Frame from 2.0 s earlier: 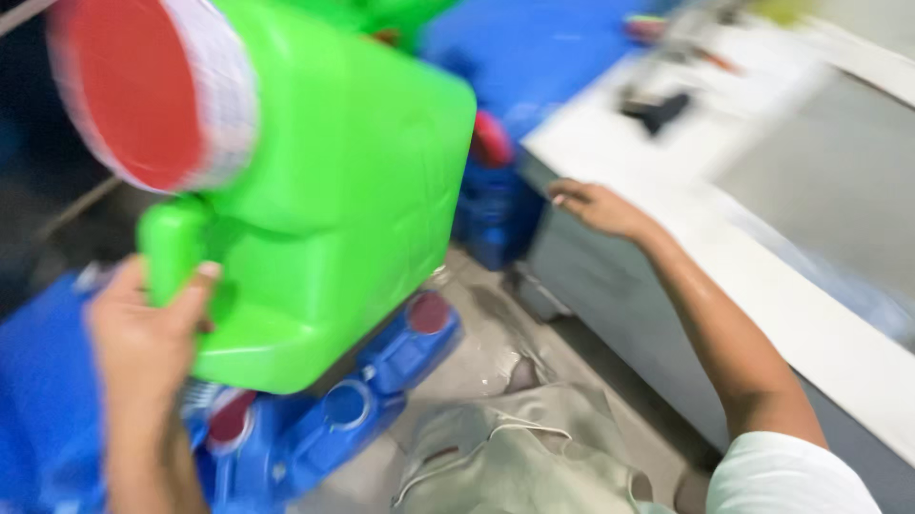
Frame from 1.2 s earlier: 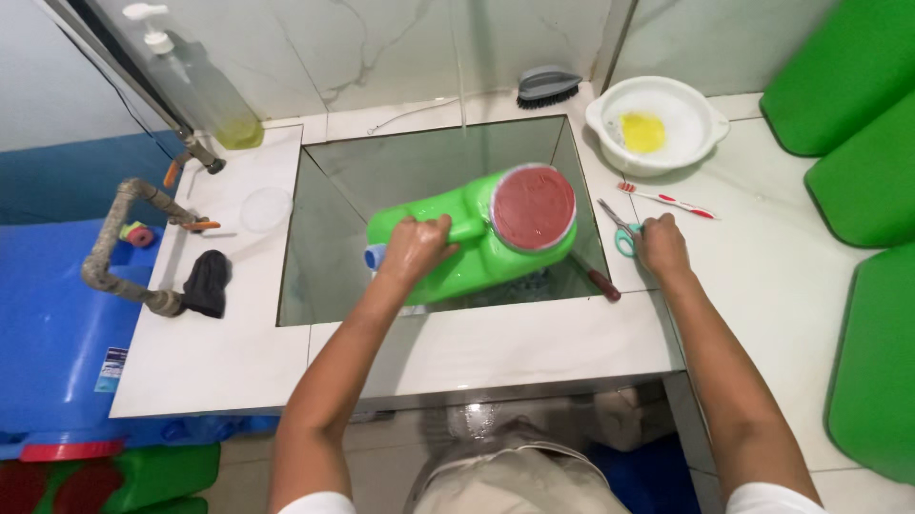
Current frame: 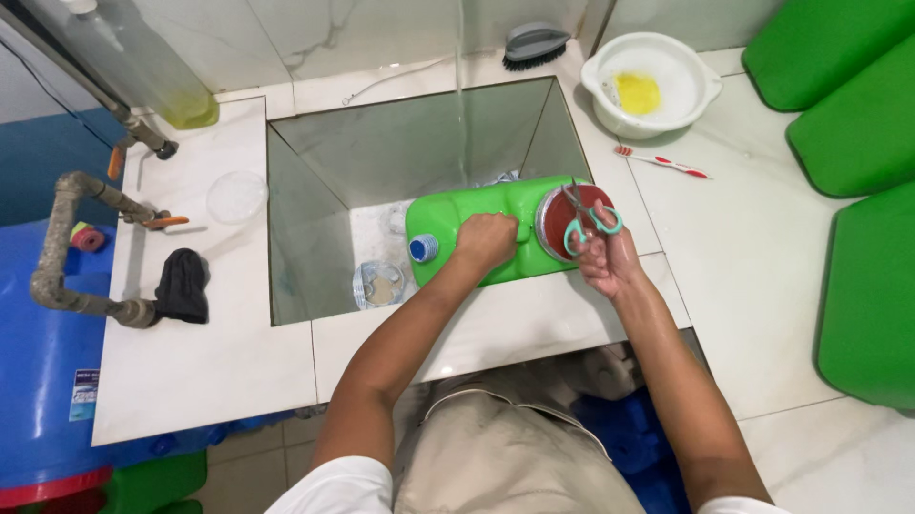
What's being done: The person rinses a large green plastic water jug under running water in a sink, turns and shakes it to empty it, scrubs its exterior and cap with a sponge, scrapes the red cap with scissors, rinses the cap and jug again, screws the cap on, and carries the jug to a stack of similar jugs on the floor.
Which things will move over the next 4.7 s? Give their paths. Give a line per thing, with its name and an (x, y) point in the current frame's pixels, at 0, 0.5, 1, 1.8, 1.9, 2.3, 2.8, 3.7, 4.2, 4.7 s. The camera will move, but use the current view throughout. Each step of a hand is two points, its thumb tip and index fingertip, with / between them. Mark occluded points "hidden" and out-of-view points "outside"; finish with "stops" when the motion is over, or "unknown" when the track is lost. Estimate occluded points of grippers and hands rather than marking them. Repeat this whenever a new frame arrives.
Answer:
large green plastic jug: (493, 236) (490, 236) (489, 238) (489, 237) (486, 236) (439, 230) (434, 217) (491, 235) stops
red jug cap: (575, 221) (572, 223) (574, 230) (569, 226) (560, 213) (448, 154) (425, 125) (577, 230) stops
teal-handled scissors: (588, 218) (584, 207) (571, 180) (581, 158) (582, 153) (581, 118) (557, 146) (603, 232) stops
large white-blue plastic seal strip: (540, 224) (538, 225) (538, 223) (533, 211) (523, 205) (510, 206) (504, 217) hidden hidden hidden
small white-blue plastic spout seal: (426, 247) (424, 250) (424, 252) (416, 255) (406, 255) (343, 266) (372, 262) (426, 256) stops
left hand: (504, 239)/(505, 237) (502, 238)/(503, 236) (501, 242)/(502, 239) (494, 245)/(492, 237) (495, 241)/(485, 231) (413, 209)/(395, 201) (424, 185)/(403, 190) (546, 248)/(500, 254) stops
right hand: (602, 201)/(587, 231) (597, 193)/(582, 205) (583, 195)/(586, 174) (581, 169)/(591, 160) (589, 164)/(599, 153) (604, 125)/(605, 116) (553, 154)/(564, 146) (599, 238)/(617, 272) stops

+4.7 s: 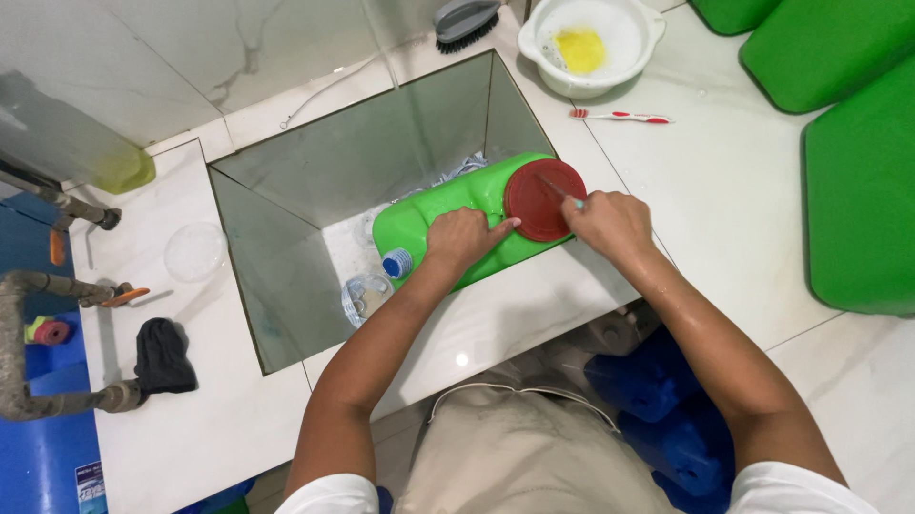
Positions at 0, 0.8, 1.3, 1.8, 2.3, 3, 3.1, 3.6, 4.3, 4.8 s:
large green plastic jug: (460, 226) (428, 209) (396, 199) (403, 197) (399, 198) (389, 209) (388, 217) (420, 209) (427, 201) (408, 221)
red jug cap: (545, 198) (440, 125) (315, 128) (334, 129) (324, 132) (295, 157) (302, 152) (450, 123) (457, 108) (426, 144)
teal-handled scissors: (569, 198) (572, 207) (482, 236) (485, 165) (429, 224) (511, 146) (558, 147) (596, 177) stops
yellow sponge: (579, 50) (579, 50) (579, 50) (579, 50) (579, 50) (579, 50) (579, 50) (566, 49) (419, 81) (381, 114)
small white-blue plastic spout seal: (400, 263) (426, 229) (441, 209) (456, 227) (454, 207) hidden hidden hidden hidden hidden
left hand: (518, 227)/(474, 244) (428, 165)/(409, 204) (379, 135)/(386, 142) (396, 149)/(401, 154) (394, 150)/(400, 154) (363, 170)/(369, 173) (360, 183)/(365, 189) (419, 191)/(405, 137) (434, 176)/(427, 149) (397, 204)/(372, 203)
right hand: (566, 205)/(591, 229) (582, 209)/(563, 212) (497, 222)/(500, 257) (479, 189)/(482, 198) (464, 225)/(458, 209) (527, 161)/(549, 149) (570, 165)/(606, 138) (553, 69)/(561, 31) (422, 93)/(422, 82) (387, 109)/(391, 114)

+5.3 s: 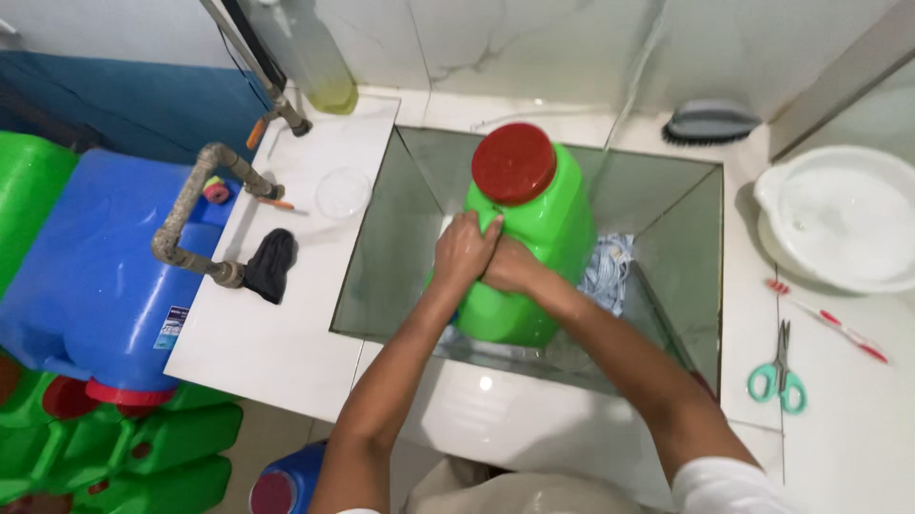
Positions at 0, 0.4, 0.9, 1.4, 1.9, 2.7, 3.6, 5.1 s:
large green plastic jug: (525, 250) (495, 245) (482, 257) (487, 260) (505, 267) (514, 275) (499, 267) (508, 254)
red jug cap: (513, 163) (439, 167) (429, 180) (433, 181) (484, 207) (505, 300) (411, 294) (425, 261)
yellow sponge: (500, 243) (439, 296) (531, 195) (578, 231) (534, 164) (493, 156) (562, 175) (769, 200)
left hand: (495, 220)/(470, 228) (442, 206)/(426, 222) (429, 224)/(416, 240) (428, 228)/(413, 243) (442, 243)/(434, 246) (494, 211)/(489, 210) (508, 245)/(504, 231) (527, 196)/(509, 179)
right hand: (477, 270)/(475, 261) (459, 300)/(456, 300) (530, 213)/(530, 196) (562, 224)/(560, 226) (545, 180)/(533, 178) (489, 166)/(497, 142) (554, 186)/(553, 165) (762, 223)/(764, 212)

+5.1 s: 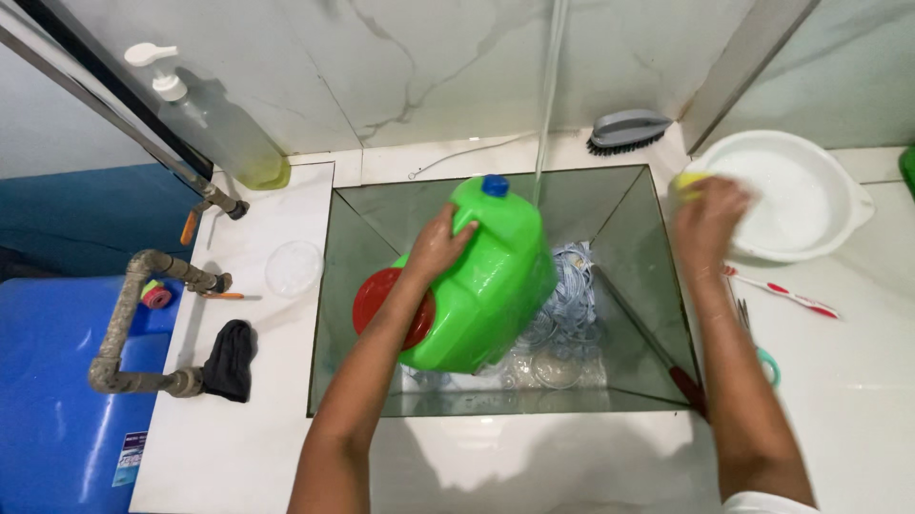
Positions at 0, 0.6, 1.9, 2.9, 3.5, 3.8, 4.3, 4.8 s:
large green plastic jug: (472, 283) (514, 271) (493, 288) (536, 291) (540, 290) (538, 292) (517, 303) (529, 304)
red jug cap: (392, 308) (472, 317) (507, 205) (607, 266) (608, 264) (606, 258) (604, 185) (510, 191)
yellow sponge: (692, 184) (745, 194) stops
left hand: (476, 224)/(455, 211) (533, 210)/(511, 183) (476, 248)/(454, 234) (537, 261)/(529, 245) (546, 262)/(536, 246) (544, 261)/(534, 249) (506, 289)/(499, 271) (529, 301)/(522, 285)
right hand: (692, 203)/(691, 194) (527, 158)/(518, 169) (540, 143)/(531, 153) (563, 245)/(564, 238) (562, 210)/(576, 209) (560, 242)/(585, 202) (631, 137)/(593, 131) (555, 144)/(543, 144)

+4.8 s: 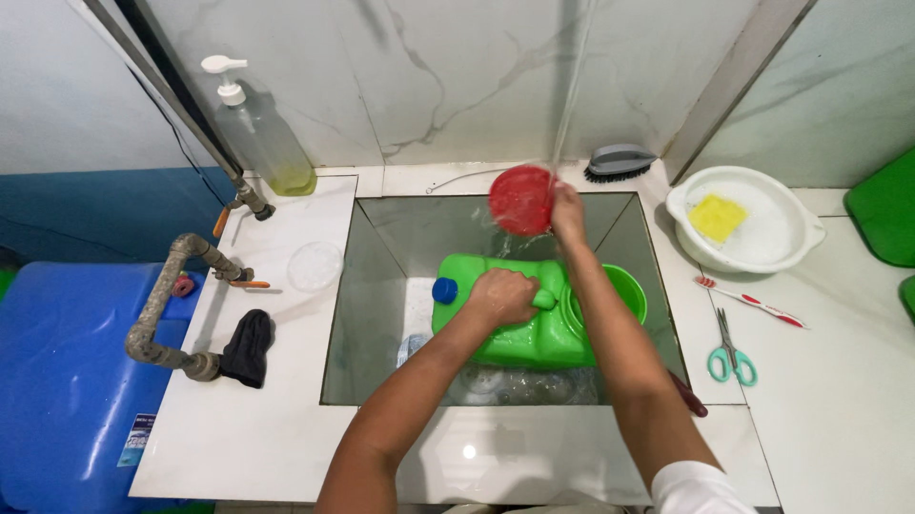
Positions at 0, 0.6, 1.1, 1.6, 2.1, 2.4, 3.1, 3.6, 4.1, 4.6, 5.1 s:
large green plastic jug: (529, 314) (533, 297) (512, 287) (512, 294) (496, 291) (492, 295) (542, 289) (523, 304) (461, 222) (402, 182) (405, 177)
red jug cap: (523, 200) (509, 178) (671, 322) (722, 370) stops
left hand: (529, 311)/(523, 297) (542, 271)/(537, 243) (513, 248)/(494, 238) (519, 252)/(505, 265) (489, 238)/(486, 256) (474, 248)/(467, 266) (578, 225)/(561, 229) (495, 259)/(493, 265) (354, 272)/(378, 278) (215, 273)/(246, 265) (196, 281)/(236, 265)
right hand: (556, 172)/(545, 173) (524, 174)/(520, 158) (683, 298)/(675, 280) (553, 183)/(542, 195) (544, 172)/(537, 185) (541, 181)/(535, 192) (568, 141)/(552, 151) (529, 257)/(523, 216) (517, 108)/(542, 65) (534, 79)/(553, 51) (547, 79)/(559, 86)

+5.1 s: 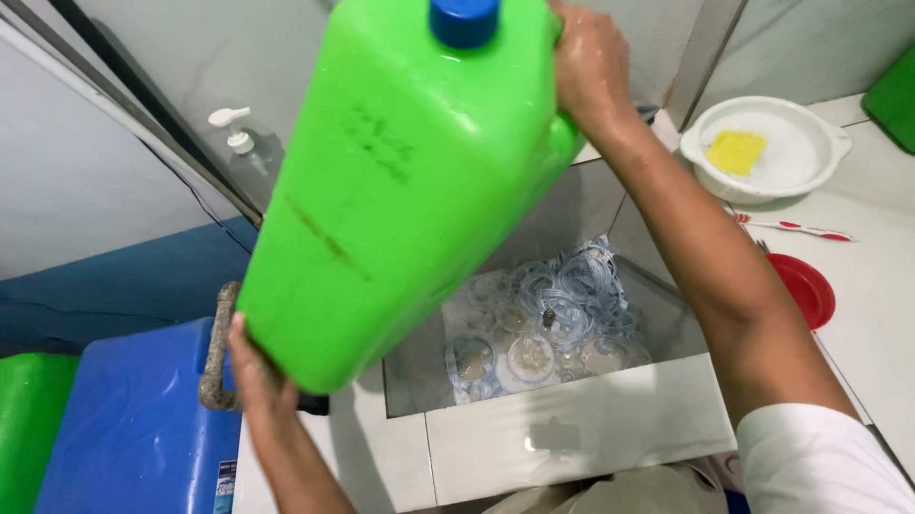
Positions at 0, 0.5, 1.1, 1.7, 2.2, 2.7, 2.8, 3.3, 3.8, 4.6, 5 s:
large green plastic jug: (415, 178) (413, 171) (457, 204) (543, 163) (610, 165) (641, 171) (638, 171) (636, 185) (600, 198) (551, 162) (543, 258)
orange valve lever: (295, 318) (295, 318) (295, 318) (268, 304) (242, 292) (242, 307) (242, 309) (246, 310) (282, 321) (301, 316) (301, 316)
left hand: (241, 322)/(273, 301) (239, 318)/(273, 299) (304, 305)/(322, 301) (230, 198)/(239, 192) (227, 274)/(234, 273) (257, 292)/(235, 285) (256, 294)/(228, 288) (263, 296)/(224, 291) (321, 328)/(288, 310) (313, 270)/(317, 255) (482, 226)/(479, 209)
right hand: (532, 49)/(544, 55) (530, 47)/(546, 51) (526, 92)/(546, 88) (556, 223)/(545, 215) (555, 248)/(544, 237) (556, 250)/(547, 236) (557, 252)/(547, 236) (555, 257)/(548, 239) (551, 257)/(545, 236) (592, 216)/(587, 192) (596, 217)/(593, 185)

